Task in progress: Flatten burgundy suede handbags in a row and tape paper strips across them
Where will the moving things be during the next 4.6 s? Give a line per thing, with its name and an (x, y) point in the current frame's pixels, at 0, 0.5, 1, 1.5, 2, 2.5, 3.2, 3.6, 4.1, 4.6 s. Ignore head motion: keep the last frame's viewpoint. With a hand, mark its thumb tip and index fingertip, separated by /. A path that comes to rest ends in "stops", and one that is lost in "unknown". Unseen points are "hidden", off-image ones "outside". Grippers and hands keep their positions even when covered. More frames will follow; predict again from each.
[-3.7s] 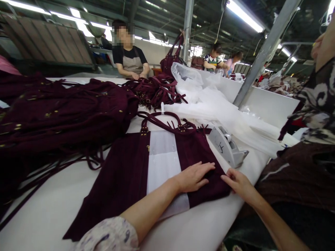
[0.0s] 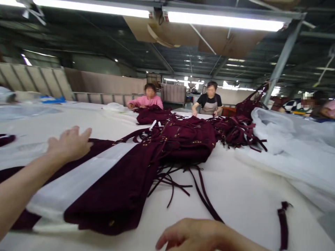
burgundy shoulder strap: (210, 208) (210, 208) (251, 205) (280, 173) (253, 219) (232, 134) (224, 157) (225, 189) (207, 186) (199, 201)
left hand: (92, 142)/(91, 132) (205, 204)/(217, 198) (220, 185)/(216, 182) (254, 196)/(253, 198) (220, 200)/(218, 189) (205, 190)/(205, 189) (200, 182)/(199, 180) (209, 203)/(213, 199) (197, 197)/(201, 189) (186, 182)/(184, 176)
right hand: outside outside/(246, 230) (268, 225)/(262, 224) (288, 229)/(262, 190) (243, 217)/(244, 220) (242, 124)/(240, 125) (212, 187)/(209, 184) unknown

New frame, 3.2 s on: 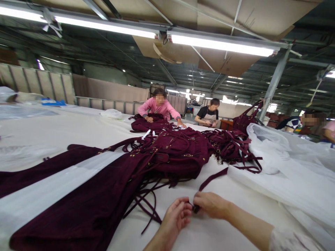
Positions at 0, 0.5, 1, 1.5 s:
burgundy shoulder strap: (215, 176) (212, 218) (193, 211) (181, 231)
left hand: (187, 205)/(187, 202) (195, 233)/(200, 228) (182, 224)/(188, 213) (172, 203)/(171, 196)

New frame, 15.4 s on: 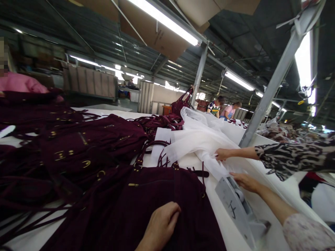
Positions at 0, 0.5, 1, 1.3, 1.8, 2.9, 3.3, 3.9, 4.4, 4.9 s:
burgundy suede handbag: (152, 213) (152, 213) (152, 213) (152, 213) (152, 213) outside outside (162, 228) (162, 221) (160, 219)
left hand: (176, 212)/(180, 217) (175, 213)/(180, 217) (175, 215)/(180, 218) (179, 219)/(184, 220) (186, 229)/(186, 218) outside outside (161, 185)/(157, 183) (167, 172)/(161, 168) unknown

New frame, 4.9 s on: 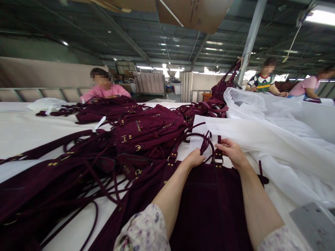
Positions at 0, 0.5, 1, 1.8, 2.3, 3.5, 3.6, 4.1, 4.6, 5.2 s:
burgundy suede handbag: (202, 208) (205, 207) (200, 209) (187, 202) (175, 215) (189, 215) (188, 215) (194, 207) (187, 205) (184, 208)
right hand: (217, 145)/(218, 143) (217, 145)/(215, 141) (214, 154)/(213, 154) (205, 133)/(207, 128) (219, 148)/(218, 143) (207, 124)/(193, 113) (210, 123)/(205, 113) (203, 122)/(203, 117) (200, 122)/(198, 119) (196, 125)/(196, 122)

